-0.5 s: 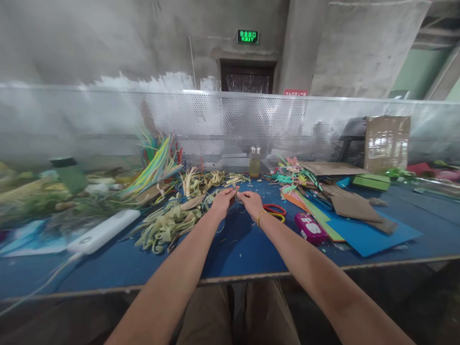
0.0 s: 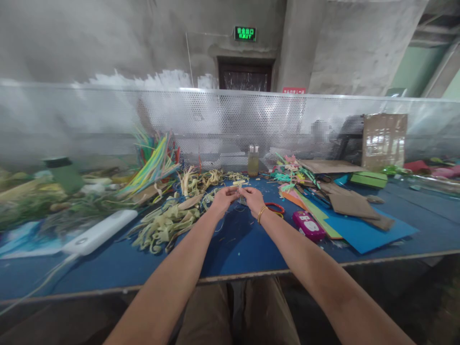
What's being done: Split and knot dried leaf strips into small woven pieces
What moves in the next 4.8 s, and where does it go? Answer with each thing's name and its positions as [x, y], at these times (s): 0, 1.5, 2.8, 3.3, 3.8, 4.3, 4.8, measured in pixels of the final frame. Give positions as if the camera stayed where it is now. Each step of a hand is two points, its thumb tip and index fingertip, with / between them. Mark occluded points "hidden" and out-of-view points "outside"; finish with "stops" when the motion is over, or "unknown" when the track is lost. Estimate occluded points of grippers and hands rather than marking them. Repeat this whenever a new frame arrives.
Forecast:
right hand: [239, 189]/[238, 192] [236, 192]/[234, 197] [241, 179]/[239, 177] [250, 172]/[247, 171] [235, 173]/[238, 176] [240, 168]/[244, 172] [236, 176]/[238, 176]

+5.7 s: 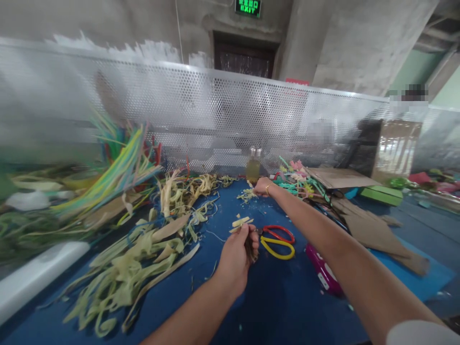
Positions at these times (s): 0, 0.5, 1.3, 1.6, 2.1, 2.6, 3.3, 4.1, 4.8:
small tangle of dried leaf scraps: [247, 195] [244, 196] [244, 196] [244, 196] [244, 196] [244, 196] [244, 196] [247, 192] [250, 182]
right hand: [254, 195]/[257, 196] [239, 184]/[238, 184] [238, 183]/[230, 180] [233, 186]/[228, 184] [241, 184]/[239, 184] [242, 182]/[239, 180] [231, 189]/[233, 187] [250, 197]/[249, 188] [257, 179]/[258, 181]

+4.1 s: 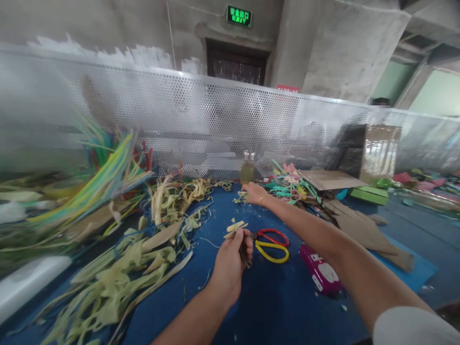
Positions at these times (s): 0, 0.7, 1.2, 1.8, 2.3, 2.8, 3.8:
small tangle of dried leaf scraps: [241, 196] [244, 186] [245, 186] [229, 183] stops
right hand: [245, 201]/[243, 192] [251, 182]/[252, 184] [248, 179]/[250, 183] [239, 177]/[238, 179] [243, 185]/[241, 184] [234, 192]/[239, 191] [240, 190]/[241, 186]

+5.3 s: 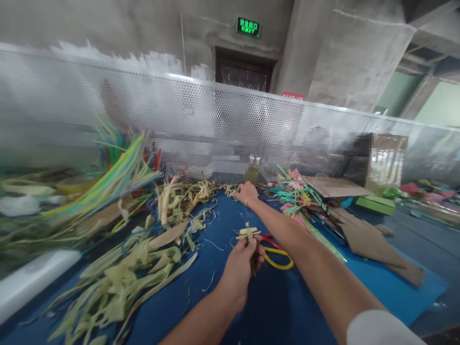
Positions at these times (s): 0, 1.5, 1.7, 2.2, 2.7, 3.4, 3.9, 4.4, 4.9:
small tangle of dried leaf scraps: [232, 192] [232, 195] [233, 196] [236, 204] stops
right hand: [232, 195]/[239, 192] [242, 196]/[240, 196] [243, 197]/[241, 196] [243, 194]/[242, 193] [243, 198]/[248, 197] [239, 190]/[240, 191] [236, 187]/[240, 189] [240, 186]/[242, 189] [236, 189]/[238, 188]

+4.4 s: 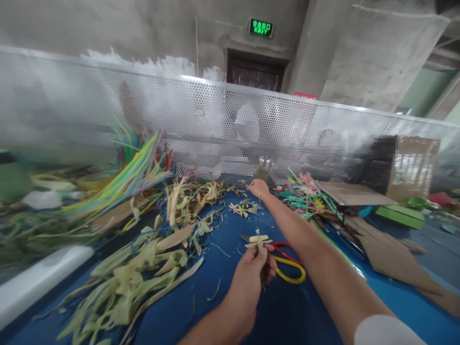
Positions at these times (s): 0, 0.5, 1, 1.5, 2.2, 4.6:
small woven leaf piece: [259, 240] [258, 240] [249, 236] [248, 232] [254, 243] [251, 230]
left hand: [267, 248]/[271, 251] [268, 246]/[270, 249] [259, 241]/[264, 243] [260, 242]/[260, 237] [268, 252]/[268, 249] unknown
right hand: [249, 189]/[251, 192] [244, 192]/[247, 191] [235, 196]/[239, 193] [257, 194]/[256, 199] [245, 242]/[248, 246] [249, 229]/[245, 227]

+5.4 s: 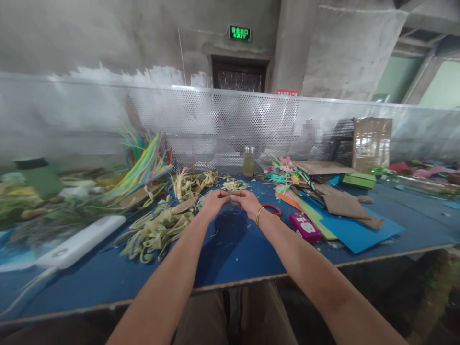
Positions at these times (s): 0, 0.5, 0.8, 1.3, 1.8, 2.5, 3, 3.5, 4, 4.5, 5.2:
small woven leaf piece: [230, 196] [230, 199] [230, 200] [229, 199] [231, 199] [229, 206] hidden hidden hidden hidden hidden
left hand: [232, 199]/[230, 198] [231, 200]/[227, 203] [230, 202]/[229, 205] [229, 201]/[228, 205] [230, 202]/[229, 205] [229, 207]/[227, 210] [239, 211]/[235, 214] [240, 216]/[237, 216] [239, 212]/[235, 213] [234, 204]/[236, 207] [206, 181]/[207, 175]
right hand: [230, 197]/[232, 195] [230, 199]/[232, 201] [230, 200]/[231, 201] [230, 201]/[231, 201] [231, 199]/[233, 202] [238, 189]/[239, 191] [236, 195]/[232, 193] [229, 186]/[227, 183] [234, 193]/[232, 196] [230, 198]/[231, 209] [265, 175]/[255, 169]

